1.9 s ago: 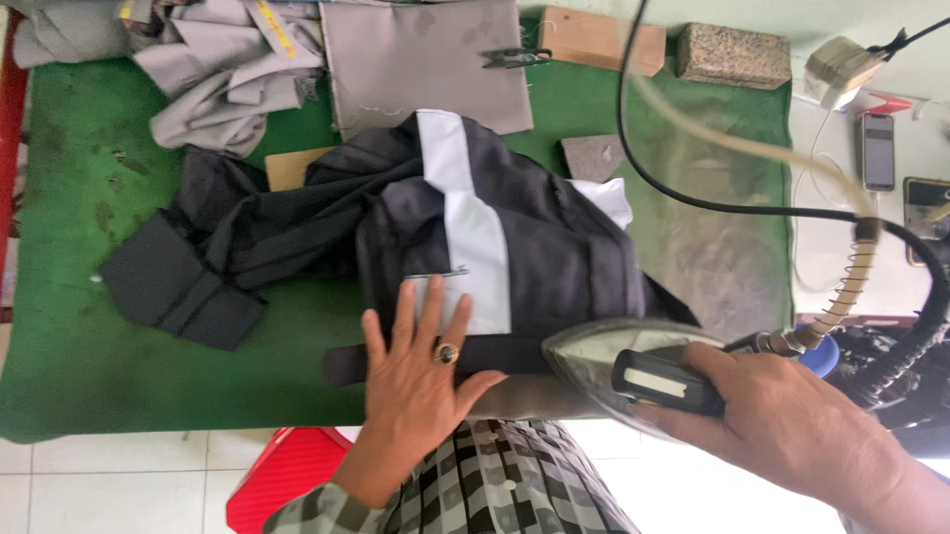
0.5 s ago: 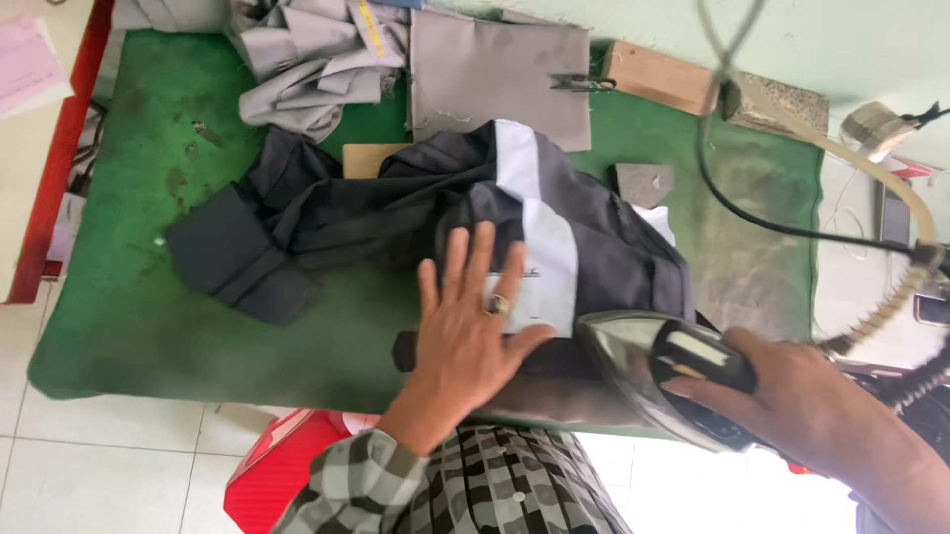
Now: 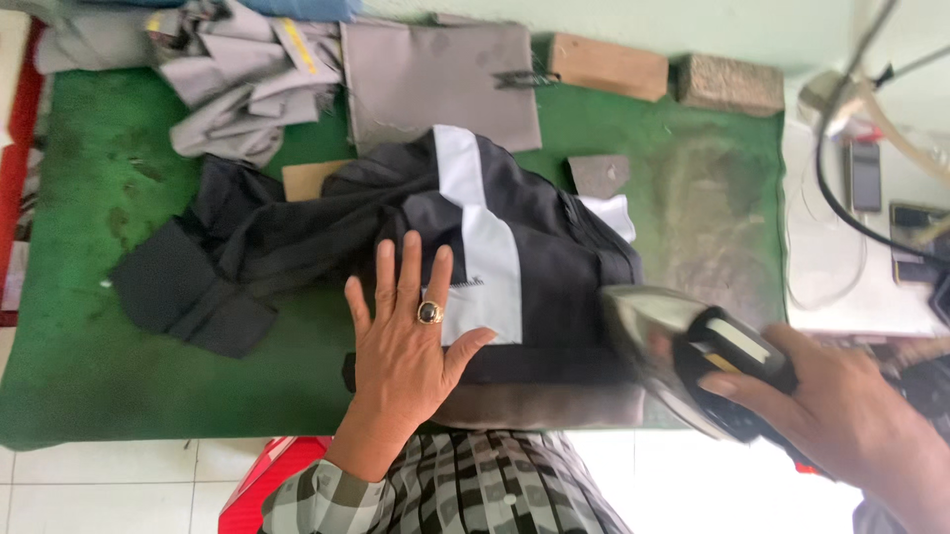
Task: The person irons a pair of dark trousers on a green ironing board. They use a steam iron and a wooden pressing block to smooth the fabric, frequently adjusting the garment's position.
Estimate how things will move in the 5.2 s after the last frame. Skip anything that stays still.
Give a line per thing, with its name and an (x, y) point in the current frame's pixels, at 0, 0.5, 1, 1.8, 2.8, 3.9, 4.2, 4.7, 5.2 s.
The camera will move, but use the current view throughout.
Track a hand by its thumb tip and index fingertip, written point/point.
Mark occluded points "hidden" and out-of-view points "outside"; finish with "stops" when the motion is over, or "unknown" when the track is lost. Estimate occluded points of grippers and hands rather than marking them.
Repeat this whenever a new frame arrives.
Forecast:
steam iron: (705, 363) (617, 275) (593, 370) (563, 350) (628, 356) (686, 379) (723, 440) (764, 441) (536, 381)
dark trousers with white pockets: (416, 249) (410, 249) (402, 253) (417, 261) (417, 261) (417, 261) (418, 244) (436, 230) (428, 237)
left hand: (490, 343)/(444, 258) (493, 328)/(453, 253) (451, 386)/(427, 313) (276, 387)/(289, 338) (365, 341)/(333, 285) (397, 285)/(397, 266) (648, 293)/(647, 261) (757, 265)/(758, 236) (312, 302)/(312, 276)
right hand: (713, 386)/(768, 396) (578, 205)/(655, 245) (584, 437)/(618, 408) (496, 389)/(522, 362) (596, 375)/(620, 358) (676, 357)/(705, 359) (725, 438)/(734, 420) (774, 468)/(812, 461) (495, 440)/(567, 424)

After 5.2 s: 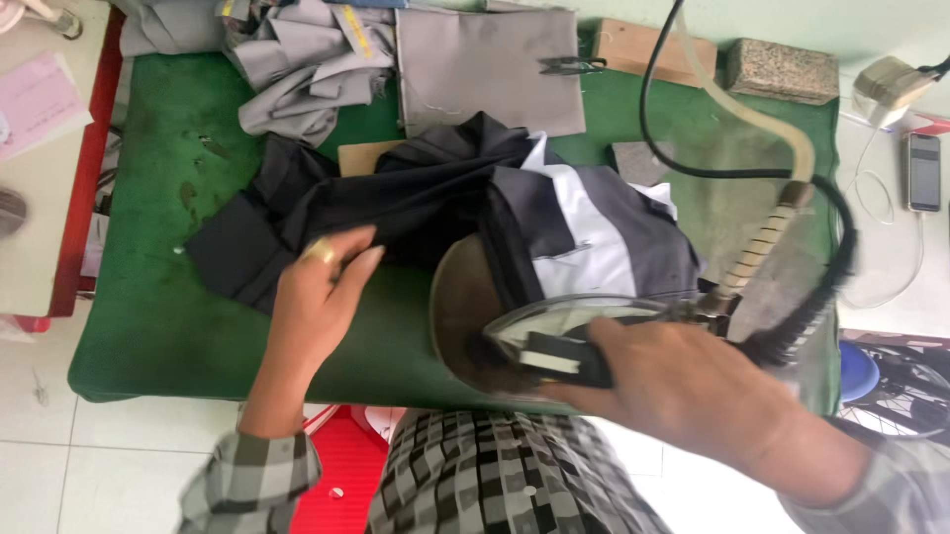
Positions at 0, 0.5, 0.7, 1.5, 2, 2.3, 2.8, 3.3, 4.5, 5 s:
steam iron: (586, 344) (481, 374) (521, 326) (637, 315) (795, 360) (814, 371) (712, 342) (571, 339) (636, 389) (611, 319)
dark trousers with white pockets: (475, 215) (475, 215) (475, 215) (475, 215) (481, 227) (477, 227) (459, 243) (450, 243) (461, 239) (459, 251)
left hand: (375, 263)/(373, 240) (274, 253)/(293, 248) (298, 276)/(309, 270) (359, 323)/(330, 286) (500, 348)/(468, 320) (494, 359)/(478, 364) (313, 332)/(280, 318) (333, 239)/(339, 241) (542, 304)/(541, 224) (546, 379)/(494, 301)
right hand: (545, 396)/(616, 386) (399, 452)/(461, 405) (458, 363)/(533, 335) (586, 346)/(634, 334) (798, 316)/(835, 370) (809, 346)/(861, 391) (728, 386)/(748, 355) (522, 396)/(585, 360) (595, 457)/(661, 441) (574, 342)/(633, 339)

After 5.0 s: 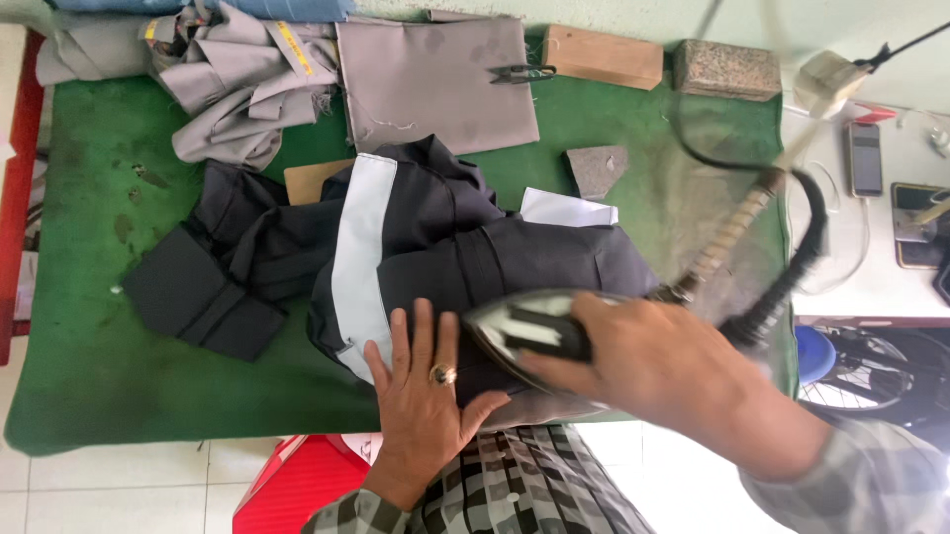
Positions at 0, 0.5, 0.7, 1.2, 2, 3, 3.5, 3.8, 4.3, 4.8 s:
steam iron: (564, 341) (574, 334) (569, 369) (512, 388) (698, 370) (557, 288) (562, 349) (570, 404) (718, 385) (767, 242)
long wooden pressing block: (310, 181) (310, 181) (310, 181) (316, 181) (213, 226) (368, 356) (358, 367) (359, 367) (495, 377) (645, 294)
left hand: (508, 401)/(451, 324) (486, 419)/(426, 356) (424, 404)/(355, 354) (289, 155)/(298, 166) (233, 289)/(200, 216) (385, 411)/(337, 353) (371, 414)/(333, 363) (365, 401)/(330, 344) (484, 425)/(513, 368) (628, 339)/(644, 280)
right hand: (529, 369)/(588, 359) (549, 372)/(600, 351) (540, 441)/(572, 418) (445, 477)/(505, 418) (699, 356)/(743, 384) (490, 269)/(559, 285) (536, 421)/(572, 392) (536, 509)/(588, 453) (711, 388)/(747, 384) (759, 208)/(788, 239)

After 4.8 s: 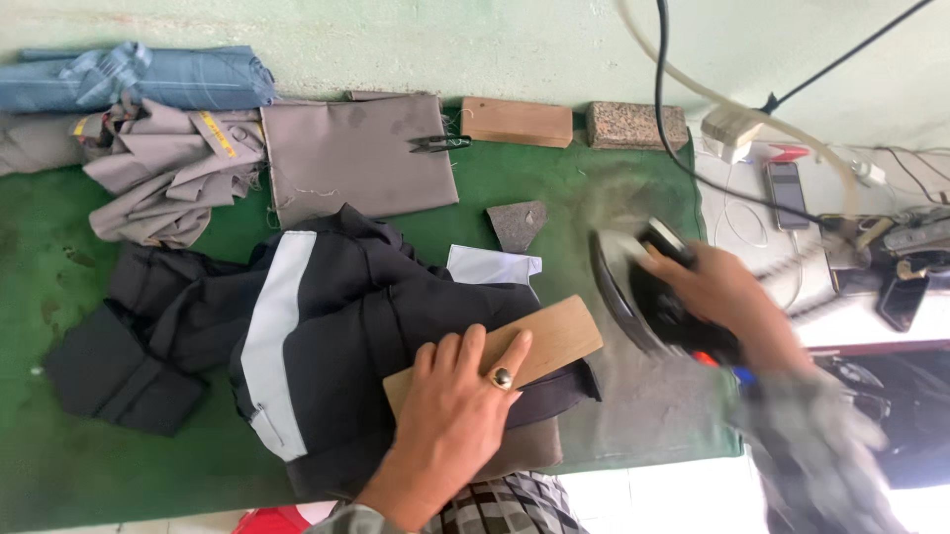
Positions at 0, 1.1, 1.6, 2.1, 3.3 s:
steam iron: (661, 294) (596, 254) (596, 254) (596, 254) (509, 395)
dark trousers with white pockets: (341, 334) (350, 339) (345, 347) (366, 336) (313, 344)
long wooden pressing block: (497, 360) (147, 462) stops
left hand: (517, 399)/(525, 340) (271, 373)/(293, 399) (183, 424)/(146, 412) (426, 525)/(400, 530) (385, 459)/(342, 393)
right hand: (644, 263)/(679, 290) (568, 380)/(565, 363) (560, 386)/(559, 359) (596, 409)/(598, 404) (462, 473)/(526, 425)

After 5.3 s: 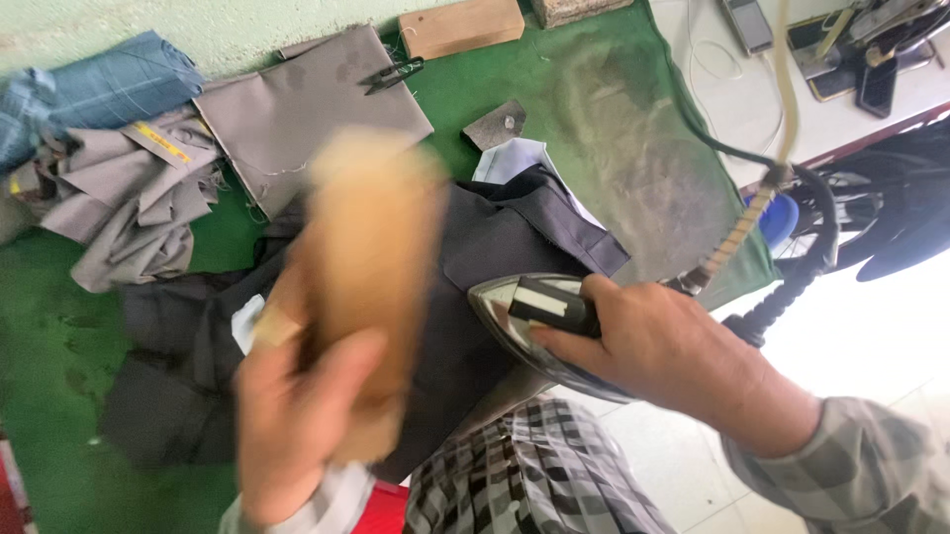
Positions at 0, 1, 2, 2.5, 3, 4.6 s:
steam iron: (572, 326) (749, 299) (762, 281) (611, 130) (584, 140) (584, 140)
dark trousers with white pockets: (416, 326) (416, 326) (416, 326) (416, 326) (416, 326) (78, 240)
long wooden pressing block: (364, 297) (539, 339) (621, 275) (519, 338) (85, 503) (91, 506)
left hand: outside/(358, 442) (554, 378)/(560, 313) (644, 338)/(681, 243) (555, 367)/(551, 306) (145, 490)/(60, 512) outside
right hand: (538, 342)/(604, 338) (759, 297)/(784, 303) (721, 279)/(759, 271) (574, 114)/(604, 124) (631, 125)/(632, 97) outside

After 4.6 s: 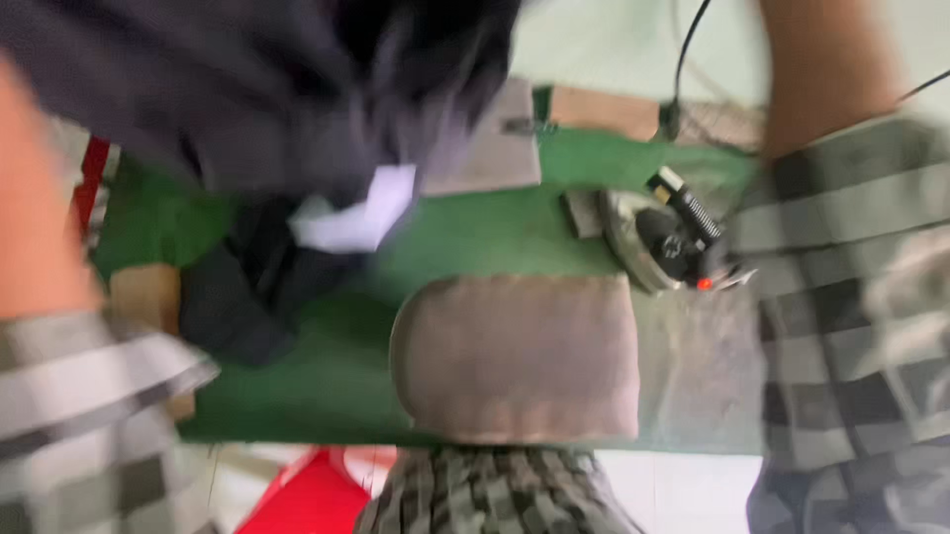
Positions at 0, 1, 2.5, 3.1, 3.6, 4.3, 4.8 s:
steam iron: (665, 237) (665, 237) (679, 232) (570, 322) (499, 371) (503, 350) (496, 359)
dark trousers with white pockets: (289, 133) (433, 292) (415, 263) (389, 275) (364, 270) (364, 270) (379, 265)
left hand: (85, 24)/outside (371, 425)/(389, 392) (569, 385)/(557, 327) (395, 363)/(383, 309) (285, 420)/(294, 409) (319, 411)/(321, 398) (400, 386)/(401, 383)
right hand: (711, 72)/(805, 70) (607, 348)/(606, 333) (664, 215)/(686, 227) (574, 358)/(616, 332) (483, 446)/(511, 397) (495, 412)/(542, 378) (489, 420)/(540, 394)

